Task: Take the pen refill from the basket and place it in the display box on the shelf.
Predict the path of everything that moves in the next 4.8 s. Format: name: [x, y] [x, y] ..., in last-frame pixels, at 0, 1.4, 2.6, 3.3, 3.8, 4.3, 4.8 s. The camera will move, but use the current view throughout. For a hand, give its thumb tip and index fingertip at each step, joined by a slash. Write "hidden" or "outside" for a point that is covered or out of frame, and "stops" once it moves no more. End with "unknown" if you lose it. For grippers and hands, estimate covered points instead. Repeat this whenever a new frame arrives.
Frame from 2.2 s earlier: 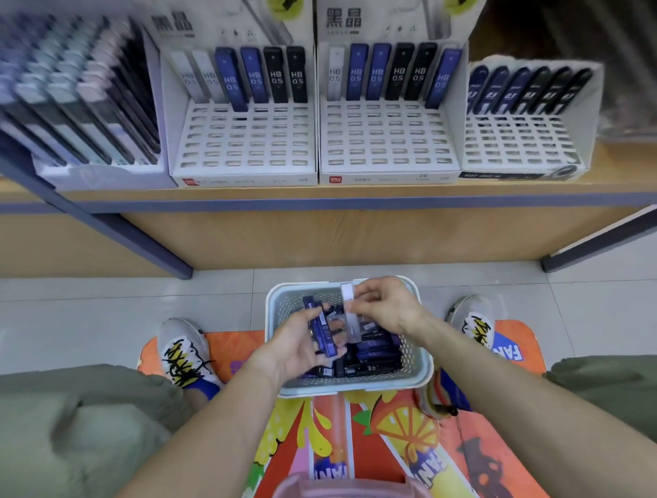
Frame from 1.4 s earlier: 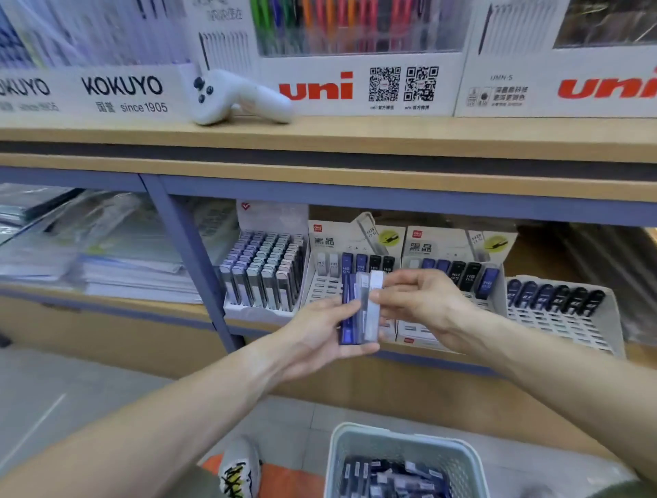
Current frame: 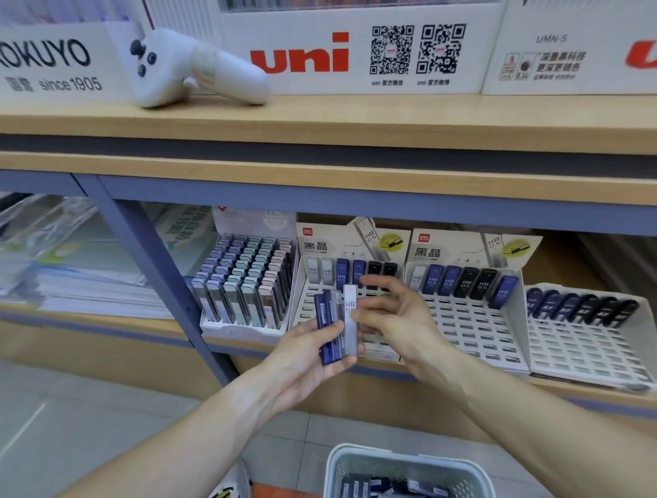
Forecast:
white translucent lead refill case: [350, 319] [310, 275] stops
white translucent lead refill case: [338, 316] [309, 320] [331, 272] [324, 275] stops
blue lead refill case: [331, 327] [302, 327] [302, 334] [310, 323] [332, 318] [359, 313] [358, 328]
blue lead refill case: [322, 329] [292, 330] [291, 328] [297, 323] [317, 321] [329, 324] [311, 308]
left hand: [345, 325]/[349, 323] [314, 327]/[318, 326] [313, 327]/[324, 324] [309, 321]/[324, 316] [333, 319]/[349, 318] [350, 326]/[361, 318] [356, 317]/[343, 311]
right hand: [352, 314]/[359, 280] [322, 276]/[310, 254] [345, 264]/[342, 254] [335, 274]/[324, 261] [341, 302]/[336, 285] [369, 295]/[365, 277] [357, 332]/[352, 300]

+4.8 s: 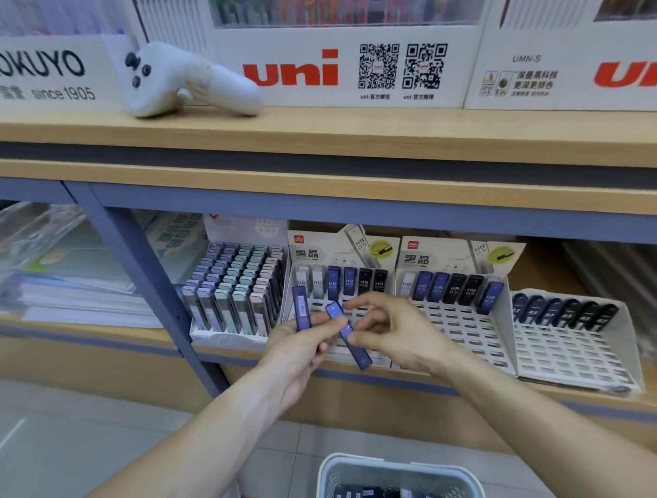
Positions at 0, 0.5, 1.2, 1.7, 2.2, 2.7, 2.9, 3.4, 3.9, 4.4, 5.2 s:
blue lead refill case: [349, 335] [359, 283] [349, 286] stops
blue lead refill case: [303, 315] [311, 321] [320, 315] [323, 307] [330, 307] [346, 288] [345, 284] [333, 290] stops
left hand: [347, 323]/[335, 318] [308, 320]/[325, 321] [326, 332]/[323, 318] [320, 314]/[312, 307] [329, 316]/[328, 303] [325, 322]/[318, 294] [321, 327]/[316, 299] [321, 326]/[317, 299] [337, 338]/[338, 321] outside outside
right hand: [348, 339]/[343, 306] [364, 280]/[363, 259] [360, 285]/[349, 268] [344, 305]/[341, 295] [339, 318]/[338, 308] [359, 280]/[361, 269] [356, 281]/[358, 270] [347, 293]/[334, 274] [349, 340]/[348, 316] outside outside

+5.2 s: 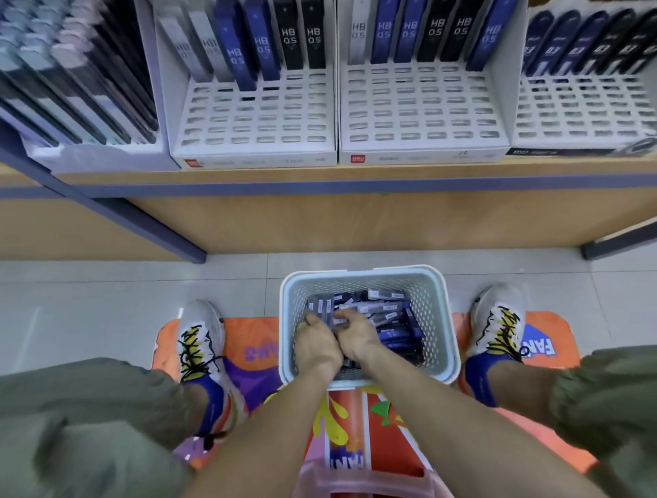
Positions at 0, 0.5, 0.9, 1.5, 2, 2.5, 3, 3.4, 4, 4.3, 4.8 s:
white translucent lead refill case: hidden hidden hidden [353, 281] [234, 110] [218, 98] [197, 15] [183, 28] [158, 32] [164, 40] [142, 25]
white translucent lead refill case: hidden hidden hidden [337, 282] [244, 69] [199, 69] [181, 118] [153, 143] [153, 153] [161, 151] [177, 88]
white translucent lead refill case: hidden hidden [333, 313] [336, 254] [213, 12] [165, 34] [153, 71] [130, 99] [133, 86] [141, 90] [140, 83]
left hand: [320, 336]/[306, 315] [324, 336]/[318, 315] [337, 337]/[327, 321] [345, 279]/[354, 272] [249, 84]/[271, 80] [193, 60]/[218, 65] [163, 108]/[204, 111] [130, 114]/[186, 133] [129, 109]/[181, 122] [149, 103]/[172, 115] [180, 88]/[183, 95]
right hand: [338, 329]/[333, 317] [340, 329]/[339, 319] [337, 331]/[333, 326] [355, 283]/[364, 247] [286, 92]/[290, 63] [233, 110]/[239, 87] [223, 39]/outside outside [170, 35]/[157, 8] [189, 37]/[158, 9] [192, 47]/[210, 36]

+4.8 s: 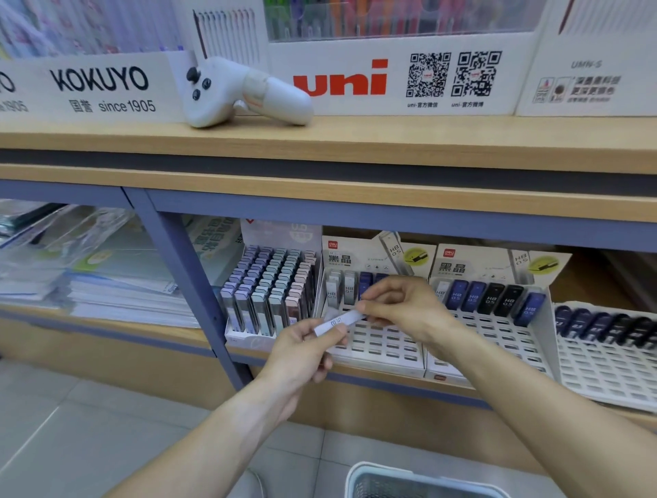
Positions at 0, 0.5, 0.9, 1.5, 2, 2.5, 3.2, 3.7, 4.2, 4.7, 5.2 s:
white translucent lead refill case: [340, 322] [358, 330] [354, 290] [348, 295] stops
white translucent lead refill case: [323, 319] [326, 317] [323, 338] [326, 332] [345, 327] [354, 311] [333, 298] stops
left hand: [345, 326]/[340, 325] [357, 317]/[348, 320] [324, 334]/[336, 326] [324, 341]/[316, 327] [345, 328]/[333, 310] [345, 330]/[337, 308] [323, 341]/[321, 315] [332, 338]/[336, 314] outside/[422, 483] outside outside
right hand: [357, 308]/[364, 300] [356, 328]/[357, 297] [360, 286]/[360, 269] [359, 295]/[351, 281] [352, 303]/[344, 294] [355, 299]/[350, 281] [338, 298]/[334, 286] [350, 313]/[344, 287] outside outside outside

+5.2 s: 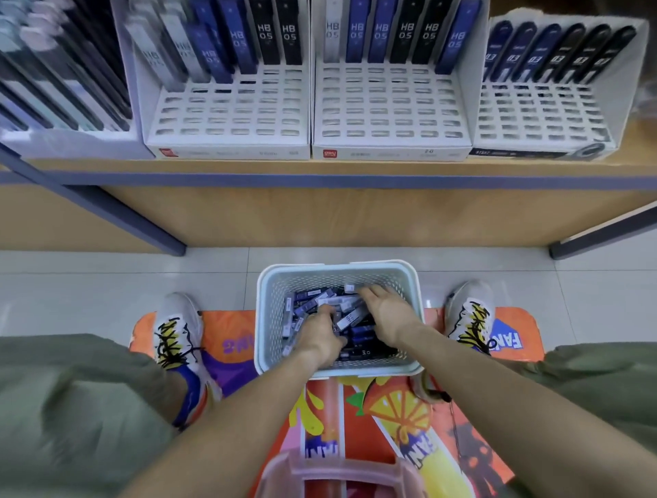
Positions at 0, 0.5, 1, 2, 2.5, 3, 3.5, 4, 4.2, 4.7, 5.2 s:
white translucent lead refill case: hidden hidden hidden [343, 299] [355, 269] [277, 79] [195, 36] outside outside [134, 16] outside
white translucent lead refill case: hidden hidden hidden hidden [346, 265] [281, 180] [142, 1] [95, 85] [91, 106] [104, 76] [118, 73]
white translucent lead refill case: hidden hidden hidden hidden [339, 255] [252, 32] [175, 22] [121, 84] [111, 94] [120, 73] [128, 76]
black lead refill case: hidden hidden hidden [323, 323] [328, 285] [251, 137] [202, 105] [160, 153] [148, 176] [117, 95] [115, 92]
left hand: [344, 337]/[333, 309] [343, 332]/[336, 316] [331, 316]/[333, 311] [316, 308]/[324, 305] [333, 250]/[355, 269] [278, 35]/[311, 91] [210, 43]/[246, 71] [140, 101]/[163, 103] [127, 107]/[157, 113] [149, 83]/[160, 92] [161, 93]/[166, 97]
right hand: [383, 322]/[361, 285] [372, 309]/[353, 286] [374, 307]/[359, 295] [348, 305]/[350, 300] [331, 260]/[338, 263] [235, 109]/[241, 33] [210, 33]/outside outside [168, 7]/outside [166, 28]/outside [164, 10]/outside

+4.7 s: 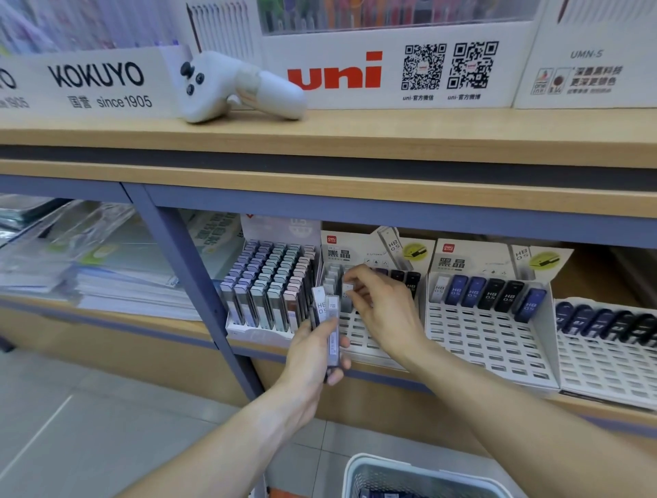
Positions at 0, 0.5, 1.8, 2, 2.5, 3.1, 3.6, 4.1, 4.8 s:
white translucent lead refill case: [333, 331] [338, 328] [331, 302] stops
white translucent lead refill case: [321, 313] [324, 314] [315, 326] [314, 325] [323, 325] [349, 294] [344, 300] stops
black lead refill case: [315, 323] [313, 321] hidden hidden hidden [315, 351] [321, 343] [346, 330] [415, 304]
left hand: [335, 320]/[337, 323] [339, 325]/[339, 325] [316, 332]/[326, 334] [314, 331]/[324, 330] [322, 333]/[327, 331] [312, 339]/[334, 339] [327, 337]/[329, 324] [342, 332]/[348, 318] [399, 331]/[398, 313]
right hand: [351, 292]/[344, 280] [353, 286]/[349, 279] [340, 296]/[340, 288] [341, 297]/[333, 287] [337, 297]/[330, 283] [359, 287]/[360, 278] [353, 298]/[342, 287] [367, 316]/[347, 296] [428, 290]/[435, 278]

